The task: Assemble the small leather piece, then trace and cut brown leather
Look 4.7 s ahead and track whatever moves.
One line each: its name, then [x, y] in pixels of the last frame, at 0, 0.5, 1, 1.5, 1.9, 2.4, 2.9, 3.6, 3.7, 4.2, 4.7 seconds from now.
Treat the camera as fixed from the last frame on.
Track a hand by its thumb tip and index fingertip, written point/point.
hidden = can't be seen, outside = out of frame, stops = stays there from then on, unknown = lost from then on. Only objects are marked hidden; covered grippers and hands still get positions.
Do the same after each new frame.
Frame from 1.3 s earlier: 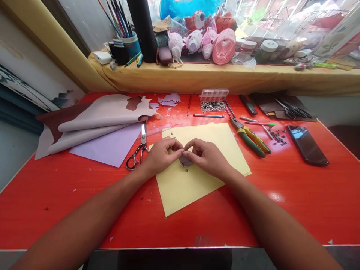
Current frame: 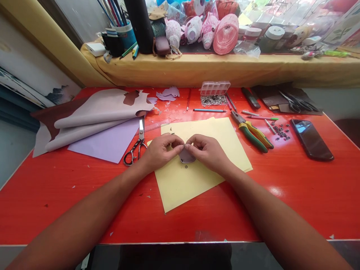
small brown leather piece: [187, 155] [187, 155] [186, 155] [186, 153] [186, 153] [188, 156] [186, 154] [196, 131] [203, 126] [208, 124] [207, 127]
left hand: [182, 146]/[183, 148] [182, 146]/[184, 147] [182, 147]/[183, 148] [182, 145]/[182, 147] [182, 145]/[183, 146] [181, 147]/[179, 148] [180, 147]/[181, 146] [177, 145]/[182, 146] [181, 152]/[185, 158] [185, 164]/[185, 171] [197, 127]/[197, 132]
right hand: [187, 146]/[187, 150] [187, 145]/[188, 150] [186, 145]/[187, 149] [188, 145]/[186, 147] [188, 144]/[186, 147] [187, 146]/[186, 149] [187, 145]/[186, 149] [203, 126]/[205, 130] [211, 121]/[213, 125] [216, 119]/[218, 123] [216, 120]/[216, 125]

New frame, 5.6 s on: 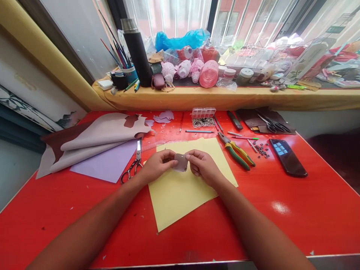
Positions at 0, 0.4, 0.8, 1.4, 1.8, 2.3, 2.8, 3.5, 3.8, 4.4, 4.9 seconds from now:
small brown leather piece: [180, 162] [179, 161] [180, 161] [182, 163] [179, 166] [172, 153] [175, 127] [169, 126] stops
large brown leather sheet with pale backing: [94, 140] [94, 140] [94, 140] [94, 140] [94, 140] [94, 140] [94, 140] [86, 138] [87, 142] [88, 138] [89, 133]
left hand: [178, 162]/[179, 160] [177, 158]/[177, 157] [178, 159]/[177, 157] [175, 163]/[176, 161] [173, 164]/[176, 162] [168, 151]/[169, 146] [172, 127]/[170, 123] [128, 141]/[127, 140] [110, 129]/[110, 128] unknown
right hand: [185, 155]/[186, 159] [184, 155]/[184, 156] [184, 160]/[183, 162] [184, 153]/[182, 159] [177, 162]/[177, 162] [180, 157]/[182, 162] [180, 159]/[182, 165] [178, 162]/[179, 167] [166, 170]/[168, 165] [177, 165]/[179, 163] [206, 153]/[209, 152]

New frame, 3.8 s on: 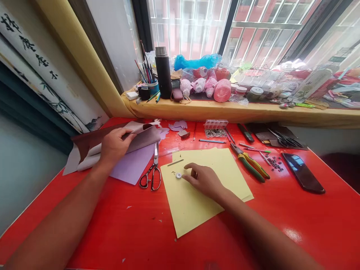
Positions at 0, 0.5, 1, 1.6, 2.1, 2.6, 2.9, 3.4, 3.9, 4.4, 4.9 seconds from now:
large brown leather sheet with pale backing: [112, 144] [115, 140] [117, 136] [116, 140] [116, 141] [126, 147] [121, 162] [127, 163] [135, 167] [140, 167] [160, 185]
thin metal punch rod: [175, 163] [175, 163] [175, 163] [175, 163] [173, 163] [212, 151] [220, 151] stops
right hand: [183, 175]/[184, 171] [193, 172]/[195, 170] [221, 161]/[223, 161] [163, 177]/[164, 172] [181, 162]/[179, 164] [216, 152]/[215, 153] [221, 153]/[221, 156] [210, 162]/[209, 165] [212, 163]/[211, 166] stops

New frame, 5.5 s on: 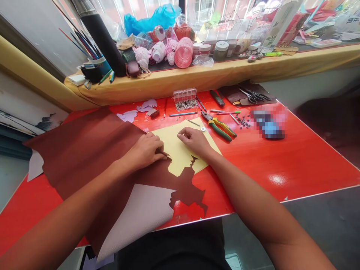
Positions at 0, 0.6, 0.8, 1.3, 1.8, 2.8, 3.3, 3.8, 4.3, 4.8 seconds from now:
large brown leather sheet with pale backing: [98, 161] [102, 165] [100, 163] [100, 161] [100, 158] [104, 153] [103, 153] [106, 152] [106, 156] [106, 161]
left hand: [167, 156]/[160, 153] [147, 138]/[138, 141] [150, 139]/[144, 141] [152, 140]/[149, 139] [152, 138]/[149, 139] [150, 137]/[148, 138] [150, 138]/[148, 138] [140, 126]/[138, 125] [159, 198]/[163, 181] [161, 191]/[157, 195]
right hand: [179, 135]/[179, 138] [179, 134]/[180, 139] [179, 134]/[179, 139] [182, 129]/[184, 133] [181, 128]/[184, 133] [180, 128]/[183, 132] [180, 129]/[183, 132] [180, 129]/[183, 133] [180, 131]/[183, 134] [180, 132]/[182, 136]

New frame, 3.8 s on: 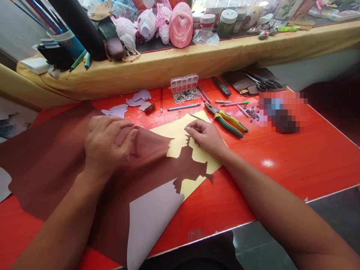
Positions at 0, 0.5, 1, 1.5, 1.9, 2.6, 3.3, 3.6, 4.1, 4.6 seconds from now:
large brown leather sheet with pale backing: [90, 169] [93, 171] [89, 190] [108, 191] [106, 185] [101, 183] [100, 182] [96, 181] [92, 183] [91, 179]
left hand: [134, 129]/[131, 126] [166, 211]/[169, 191] [174, 218]/[168, 222] outside [184, 197]/[192, 174] [178, 181]/[181, 162] [141, 140]/[140, 140] [128, 134]/[128, 136] [131, 137]/[132, 130] [182, 165]/[189, 161]

